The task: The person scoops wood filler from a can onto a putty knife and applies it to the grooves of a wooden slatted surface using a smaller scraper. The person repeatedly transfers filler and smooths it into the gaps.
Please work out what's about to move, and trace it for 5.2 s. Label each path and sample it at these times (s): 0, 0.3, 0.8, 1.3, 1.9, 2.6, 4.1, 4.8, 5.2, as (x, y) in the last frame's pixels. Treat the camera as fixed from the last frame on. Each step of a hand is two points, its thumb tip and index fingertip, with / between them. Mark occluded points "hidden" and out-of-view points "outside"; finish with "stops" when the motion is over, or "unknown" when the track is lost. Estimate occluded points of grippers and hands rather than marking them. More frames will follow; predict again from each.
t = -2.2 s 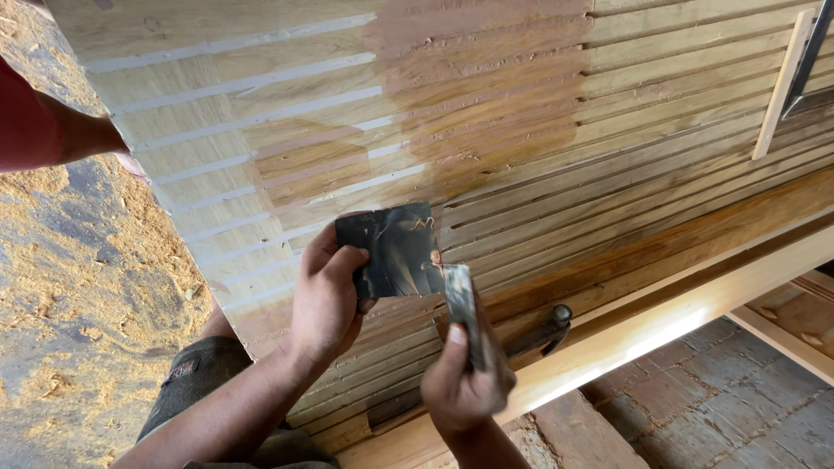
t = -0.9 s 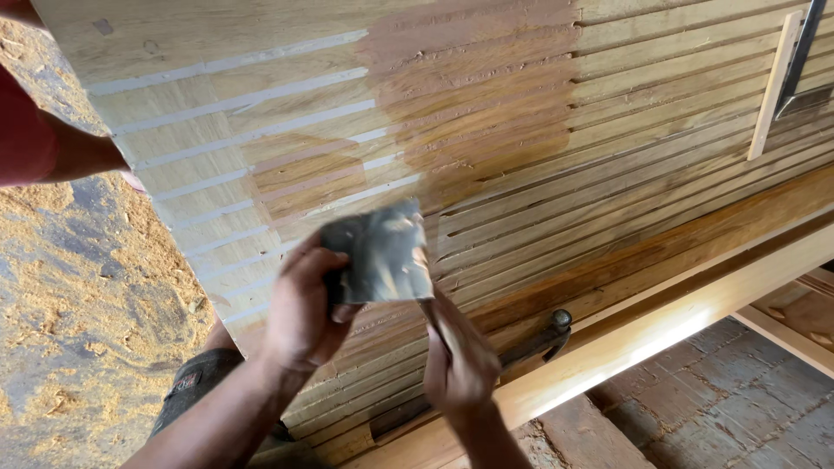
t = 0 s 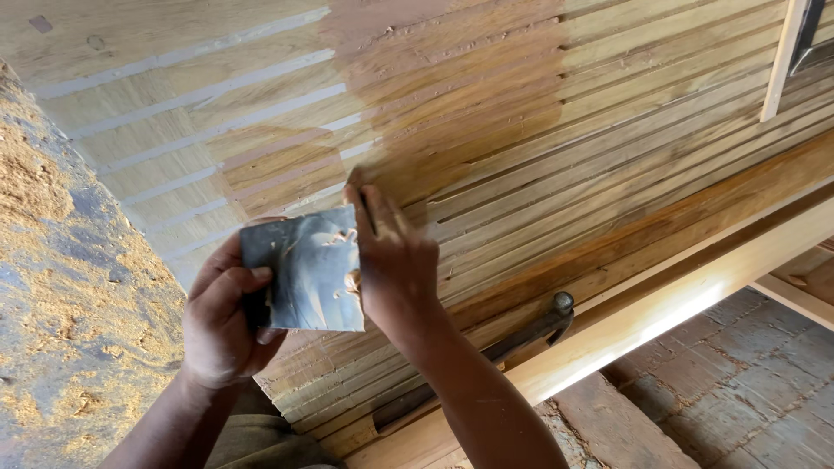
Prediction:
wide dark steel putty blade: (305, 272) (309, 239) (372, 268) (290, 186) (270, 201) (266, 203) (404, 260) (280, 204) (278, 202)
smaller gray filler-smeared scraper: (364, 206) (452, 243) (470, 262) (478, 232) (448, 169) (478, 179) (493, 291) (515, 189) (501, 180)
left hand: (258, 275)/(290, 237) (270, 253)/(287, 226) (340, 261)/(365, 232) (261, 209)/(270, 172) (240, 223)/(231, 184) (235, 227)/(229, 194) (381, 261)/(398, 236) (253, 222)/(250, 183) (252, 229)/(239, 192)
right hand: (370, 219)/(358, 191) (465, 253)/(458, 264) (474, 259)/(457, 250) (477, 239)/(460, 230) (442, 180)/(425, 170) (468, 185)/(453, 177) (491, 304)/(484, 283) (528, 195)/(516, 175) (499, 185)/(483, 178)

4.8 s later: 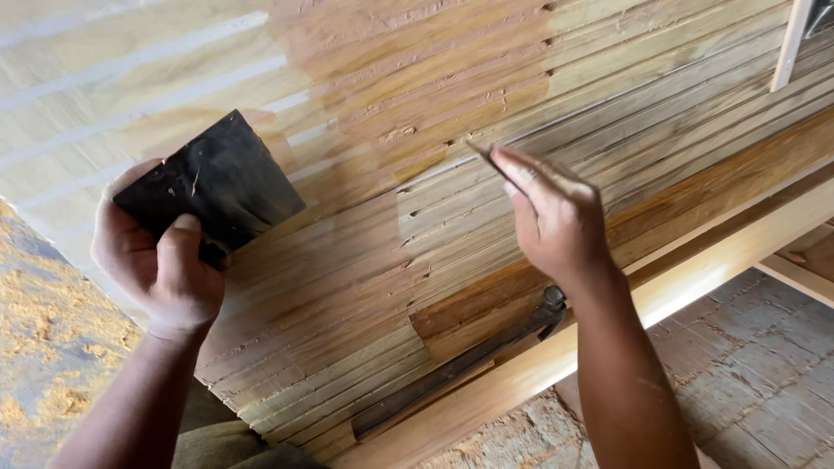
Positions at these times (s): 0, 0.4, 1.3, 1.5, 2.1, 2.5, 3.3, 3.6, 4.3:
wide dark steel putty blade: (215, 188) (215, 186) (385, 244) (370, 240) (401, 323) (375, 323) (180, 179) (177, 180) (182, 172)
smaller gray filler-smeared scraper: (499, 167) (485, 156) (488, 288) (476, 311) (459, 336) (478, 325) (534, 147) (521, 140) (564, 179)
left hand: (180, 210)/(174, 162) (180, 218)/(163, 174) (354, 254)/(359, 221) (330, 246)/(349, 212) (366, 296)/(393, 281) (341, 305)/(374, 284) (140, 215)/(121, 155) (146, 211)/(142, 180) (154, 216)/(147, 174)
right hand: (514, 174)/(500, 150) (482, 162)/(463, 154) (494, 307)/(491, 291) (473, 311)/(470, 300) (485, 293)/(464, 307) (483, 297)/(499, 307) (548, 155)/(531, 130) (536, 129)/(508, 129) (574, 166)/(558, 161)

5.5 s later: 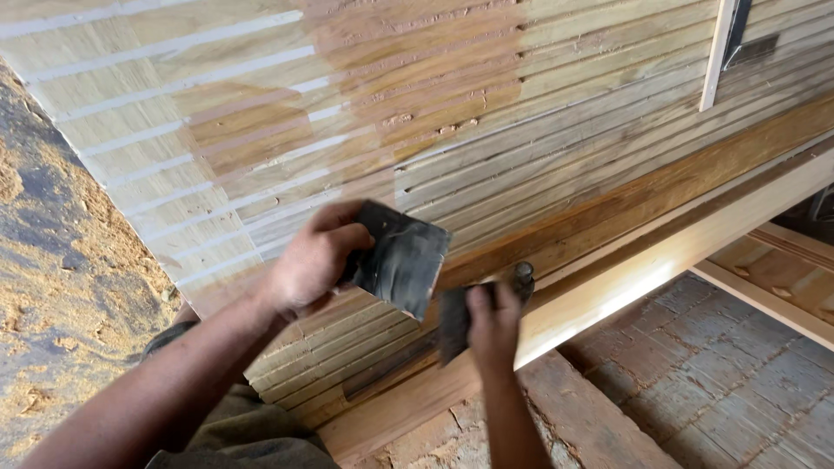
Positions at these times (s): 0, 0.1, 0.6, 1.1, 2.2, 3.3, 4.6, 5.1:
wide dark steel putty blade: (397, 258) (396, 267) (404, 314) (404, 296) (409, 252) (397, 238) (410, 259) (392, 260)
smaller gray filler-smeared scraper: (463, 319) (496, 304) (469, 263) (455, 277) (502, 321) (537, 294) (425, 335) (435, 312)
left hand: (372, 238)/(389, 233) (375, 247)/(392, 240) (396, 264)/(416, 252) (401, 244)/(412, 248) (373, 237)/(400, 231) (367, 225)/(364, 218) (391, 236)/(397, 219) (382, 248)/(388, 230)
right hand: (475, 283)/(469, 281) (505, 272)/(503, 281) (454, 243)/(481, 232) (449, 254)/(471, 260) (525, 294)/(516, 293) (546, 319)/(553, 309) (432, 331)/(432, 318) (445, 317)/(432, 312)

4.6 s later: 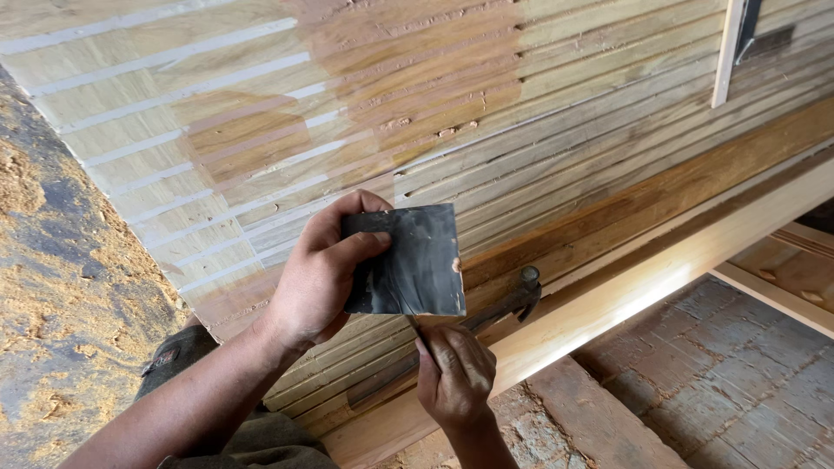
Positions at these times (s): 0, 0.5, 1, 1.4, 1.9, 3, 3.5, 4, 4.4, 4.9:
wide dark steel putty blade: (404, 261) (386, 262) (279, 143) (268, 149) (263, 152) (369, 194) (300, 127) (223, 95) (232, 95) (237, 93)
smaller gray filler-smeared scraper: (424, 339) (432, 316) (509, 145) (501, 130) (498, 135) (474, 203) (459, 226) (518, 141) (528, 116) (481, 112)
left hand: (384, 237)/(390, 220) (376, 250)/(382, 231) (254, 150)/(242, 139) (245, 159)/(228, 154) (242, 163)/(225, 151) (348, 188)/(344, 173) (279, 129)/(269, 112) (201, 100)/(174, 81) (204, 108)/(184, 91) (212, 108)/(199, 96)
right hand: (430, 335)/(430, 322) (442, 320)/(429, 315) (526, 151)/(515, 138) (518, 129)/(497, 128) (505, 152)/(486, 142) (476, 222)/(473, 190) (466, 229)/(447, 225) (528, 152)/(505, 140) (530, 127)/(536, 103) (472, 131)/(481, 99)

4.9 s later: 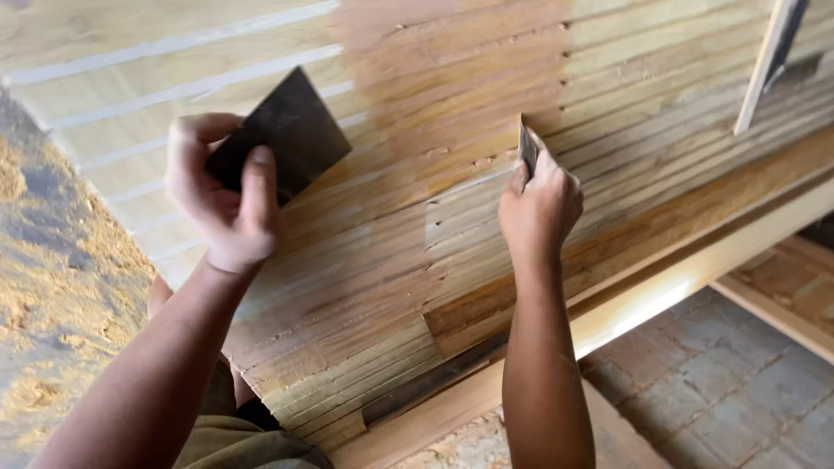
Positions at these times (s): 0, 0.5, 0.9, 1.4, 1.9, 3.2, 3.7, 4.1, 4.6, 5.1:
wide dark steel putty blade: (283, 138) (275, 145) (279, 148) (365, 238) (376, 246) (143, 13) outside outside outside outside
smaller gray filler-smeared scraper: (528, 147) (456, 163) (398, 179) (463, 251) (431, 272) (546, 167) (554, 157) (553, 158) (572, 57) (386, 41)
left hand: (256, 155)/(242, 143) (249, 157)/(241, 143) (253, 157)/(245, 147) (343, 224)/(336, 211) (352, 236)/(353, 212) (158, 50)/(142, 33) unknown
right hand: (517, 167)/(528, 134) (448, 180)/(456, 146) (399, 203)/(400, 165) (460, 272)/(459, 252) (448, 284)/(435, 261) (556, 175)/(546, 151) (560, 166)/(538, 156) (572, 170)/(544, 170) (570, 73)/(580, 36) (385, 68)/(390, 31)

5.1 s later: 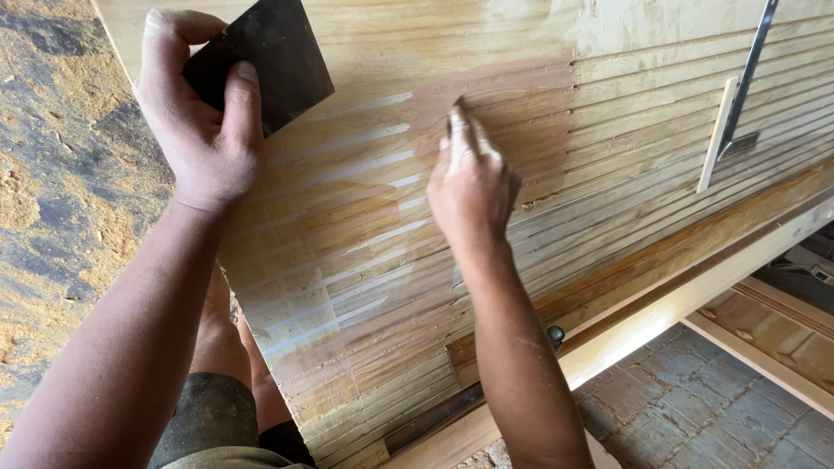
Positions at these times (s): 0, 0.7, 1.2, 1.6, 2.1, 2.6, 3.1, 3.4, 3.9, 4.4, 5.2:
wide dark steel putty blade: (263, 65) (258, 57) (254, 63) (254, 70) (297, 123) (422, 286) (349, 211) (356, 200) (335, 198) (344, 199) (408, 315)
smaller gray filler-smeared scraper: (456, 120) (416, 226) (565, 157) (461, 184) (434, 256) (430, 342) (477, 322) (565, 245) (550, 226) (577, 226) (451, 360)
left hand: (230, 72)/(222, 50) (220, 92)/(211, 65) (221, 95)/(213, 63) (226, 89)/(215, 52) (269, 120)/(253, 89) (407, 266)/(408, 256) (327, 212)/(321, 198) (335, 209)/(327, 193) (319, 211)/(307, 196) (332, 209)/(317, 196) (392, 295)/(390, 281)
right hand: (454, 139)/(459, 113) (427, 232)/(409, 211) (561, 170)/(571, 149) (455, 204)/(467, 177) (445, 277)/(444, 252) (445, 353)/(445, 325) (486, 331)/(468, 316) (571, 254)/(563, 238) (555, 237)/(539, 222) (590, 233)/(582, 221) (459, 360)/(460, 339)

